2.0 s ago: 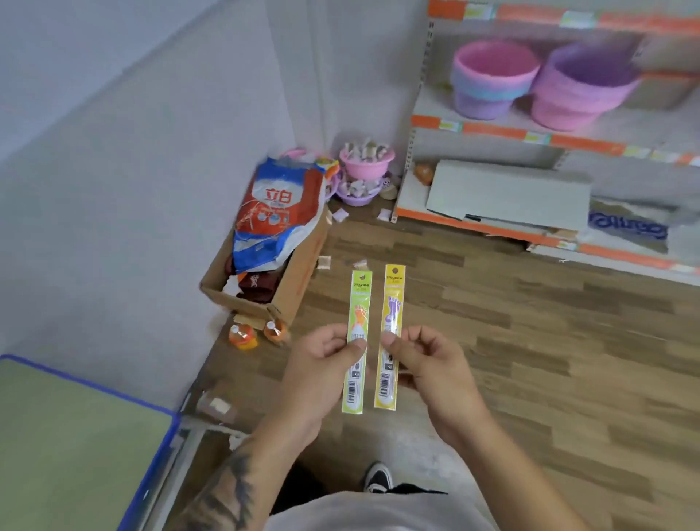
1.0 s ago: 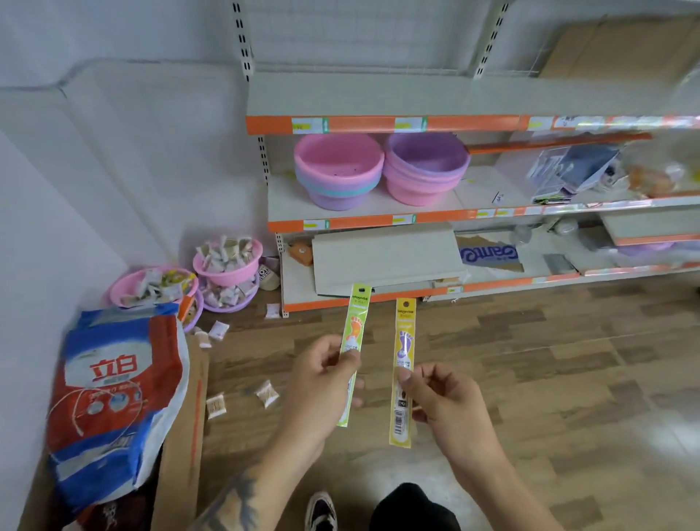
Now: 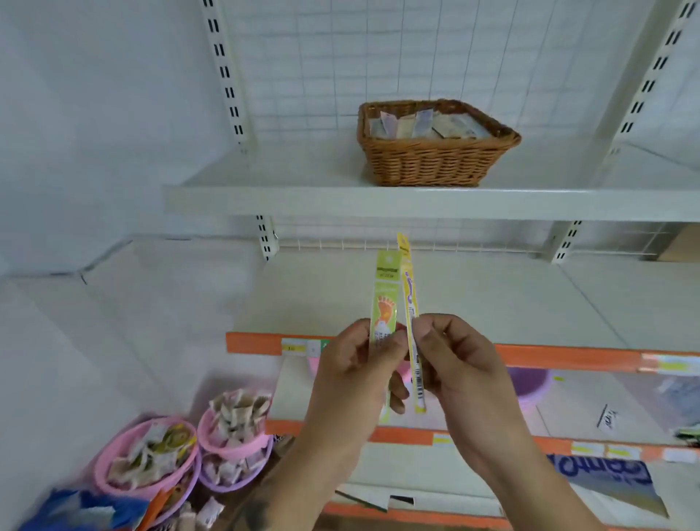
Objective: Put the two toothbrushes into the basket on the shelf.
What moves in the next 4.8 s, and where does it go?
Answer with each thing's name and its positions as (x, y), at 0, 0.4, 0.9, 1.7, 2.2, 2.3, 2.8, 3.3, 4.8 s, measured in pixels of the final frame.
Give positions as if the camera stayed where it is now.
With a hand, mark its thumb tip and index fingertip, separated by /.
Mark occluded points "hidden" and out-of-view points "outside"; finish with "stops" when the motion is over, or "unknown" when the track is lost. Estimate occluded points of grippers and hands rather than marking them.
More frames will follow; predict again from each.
green toothbrush packet with orange footprint: (384, 330) (381, 241) (380, 44) (321, 112) (344, 81) (352, 72) (384, 109) (367, 116) hidden
yellow toothbrush packet with purple footprint: (412, 323) (415, 225) (412, 30) (391, 111) (382, 77) (382, 77) hidden hidden hidden
left hand: (404, 333)/(408, 338) (413, 241)/(411, 244) (411, 65)/(414, 75) (322, 99)/(347, 115) (344, 99)/(363, 102) (352, 89)/(372, 94) (355, 181)/(353, 186) (351, 192)/(348, 193) outside
right hand: (419, 326)/(407, 339) (427, 237)/(417, 251) (424, 76)/(416, 80) (407, 94)/(399, 97) (345, 129)/(356, 116) (347, 123)/(351, 103) (388, 104)/(379, 101) (374, 103)/(367, 114) outside

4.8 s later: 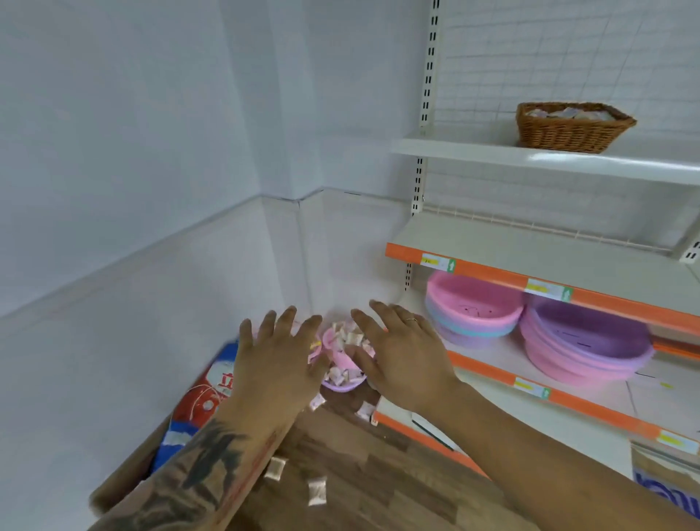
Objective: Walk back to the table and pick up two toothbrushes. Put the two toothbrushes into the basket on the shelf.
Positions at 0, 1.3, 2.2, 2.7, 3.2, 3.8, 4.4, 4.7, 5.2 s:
left hand: (332, 350)/(316, 316) outside unknown
right hand: (354, 351)/(361, 324) outside outside outside unknown

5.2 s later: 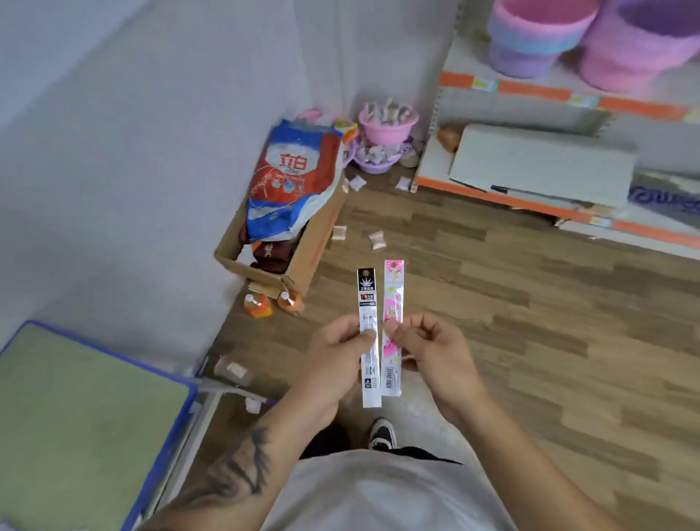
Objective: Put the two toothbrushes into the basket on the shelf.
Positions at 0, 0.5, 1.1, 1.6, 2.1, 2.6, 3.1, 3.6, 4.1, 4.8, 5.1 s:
black and white toothbrush packet: (369, 337) (486, 221) (529, 80) outside outside outside outside outside outside outside outside
pink toothbrush packet: (393, 327) (514, 235) (560, 83) outside outside outside outside outside outside stops
left hand: (369, 337)/(383, 326) (489, 222)/(499, 221) (534, 83)/(541, 82) outside outside outside outside outside outside outside outside
right hand: (388, 323)/(394, 339) (513, 225)/(510, 244) (562, 74)/(557, 87) outside outside outside outside outside outside outside outside

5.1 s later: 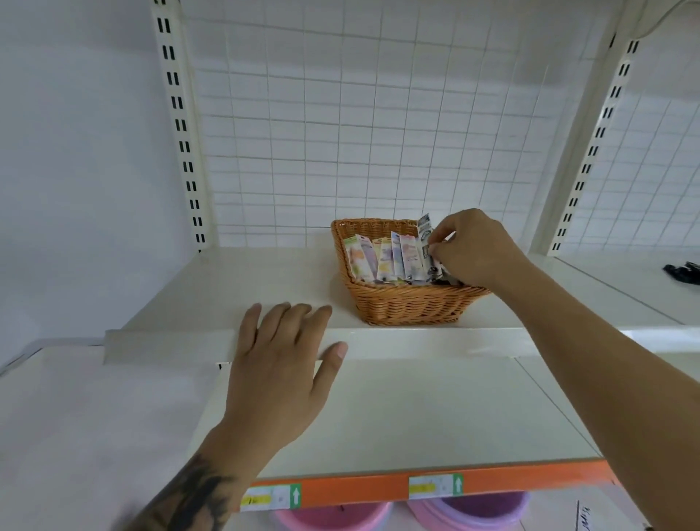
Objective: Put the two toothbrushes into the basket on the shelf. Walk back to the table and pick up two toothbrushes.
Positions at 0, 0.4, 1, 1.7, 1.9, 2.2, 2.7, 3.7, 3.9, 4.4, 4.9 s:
left hand: (333, 342)/(316, 323) (331, 351)/(316, 319) outside unknown
right hand: (435, 244)/(427, 245) (436, 259)/(433, 261) outside unknown

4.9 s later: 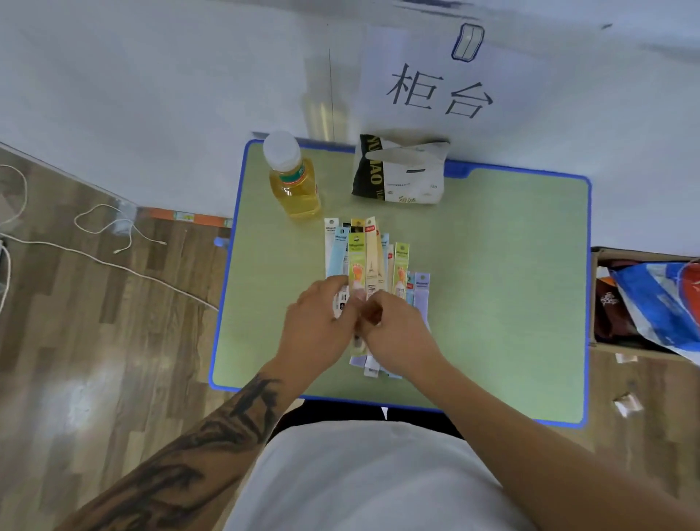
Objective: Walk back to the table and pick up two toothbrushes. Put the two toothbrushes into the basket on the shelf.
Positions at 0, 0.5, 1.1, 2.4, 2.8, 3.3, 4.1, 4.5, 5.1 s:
green toothbrush packet with orange footprint: (357, 285) (326, 314) (379, 333) (616, 455) outside outside outside hidden hidden
cream and yellow toothbrush packet with red logo: (373, 263) (373, 263) hidden outside outside outside hidden hidden hidden
left hand: (355, 290)/(351, 288) (323, 305)/(327, 317) (383, 335)/(386, 350) (650, 479)/(654, 486) outside outside outside unknown
right hand: (359, 313)/(365, 323) (374, 286)/(380, 284) (410, 313)/(405, 300) (672, 517)/outside outside outside unknown

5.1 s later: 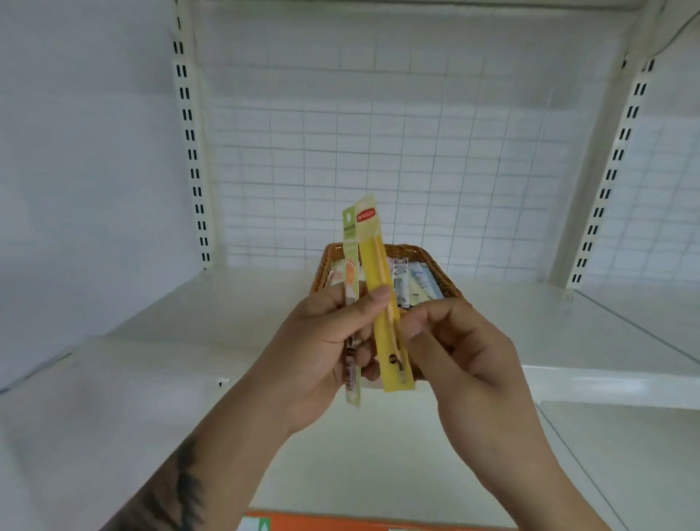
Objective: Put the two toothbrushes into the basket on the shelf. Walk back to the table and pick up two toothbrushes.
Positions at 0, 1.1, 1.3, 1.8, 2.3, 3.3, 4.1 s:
green toothbrush packet with orange footprint: (351, 305) (325, 222) (344, 214) (349, 267) (338, 280) hidden hidden
left hand: (396, 296)/(373, 327) (321, 200)/(360, 227) (349, 216)/(367, 224) (295, 325)/(294, 317) (292, 348)/(296, 340) unknown
right hand: (403, 322)/(401, 336) (374, 249)/(376, 252) (351, 261)/(354, 243) (360, 249)/(351, 254) (352, 259)/(348, 265) unknown

